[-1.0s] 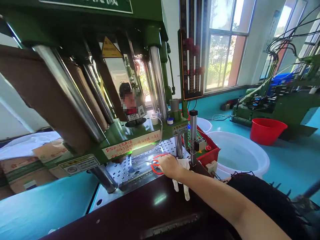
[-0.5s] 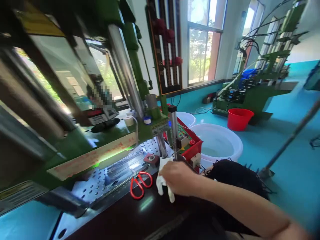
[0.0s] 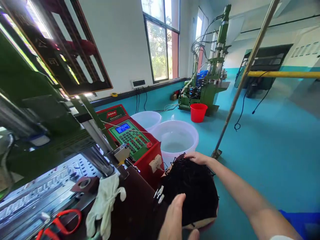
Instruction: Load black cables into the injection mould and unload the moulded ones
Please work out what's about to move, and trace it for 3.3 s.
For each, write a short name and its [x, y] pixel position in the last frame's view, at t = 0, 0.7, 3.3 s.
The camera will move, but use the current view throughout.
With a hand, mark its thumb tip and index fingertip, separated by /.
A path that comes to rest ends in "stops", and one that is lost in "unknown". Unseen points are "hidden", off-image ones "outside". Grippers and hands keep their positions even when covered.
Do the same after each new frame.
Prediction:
red-handled scissors: [54, 225] [54, 225] outside
left hand: [178, 224]/[173, 197] [181, 209]/[179, 196] unknown
right hand: [191, 159]/[183, 158] [191, 169]/[187, 167] outside

